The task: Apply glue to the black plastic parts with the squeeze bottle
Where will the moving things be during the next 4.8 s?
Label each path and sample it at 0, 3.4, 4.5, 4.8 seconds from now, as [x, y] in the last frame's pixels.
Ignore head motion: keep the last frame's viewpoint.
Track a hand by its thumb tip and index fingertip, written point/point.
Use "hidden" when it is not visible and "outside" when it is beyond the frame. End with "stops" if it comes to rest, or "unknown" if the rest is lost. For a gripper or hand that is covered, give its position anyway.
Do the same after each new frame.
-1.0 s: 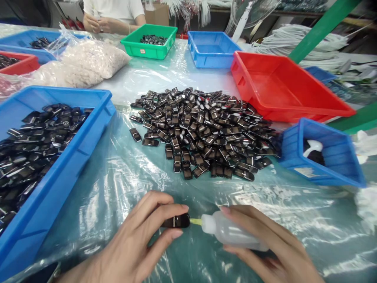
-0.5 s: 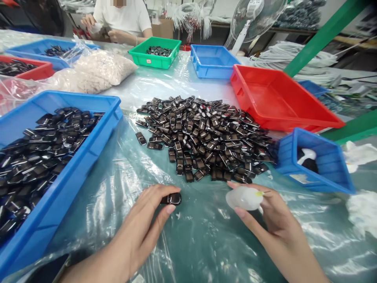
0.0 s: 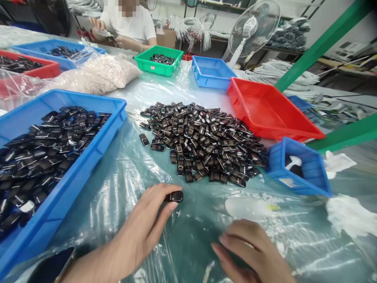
translucent squeeze bottle with yellow nozzle: [247, 208] hidden [229, 226] [229, 225]
small black plastic part: [174, 197] [177, 208] [183, 217] [184, 220]
left hand: [172, 202]/[183, 192] [176, 206]/[186, 212] [182, 220]/[193, 210] [183, 224]/[194, 213]

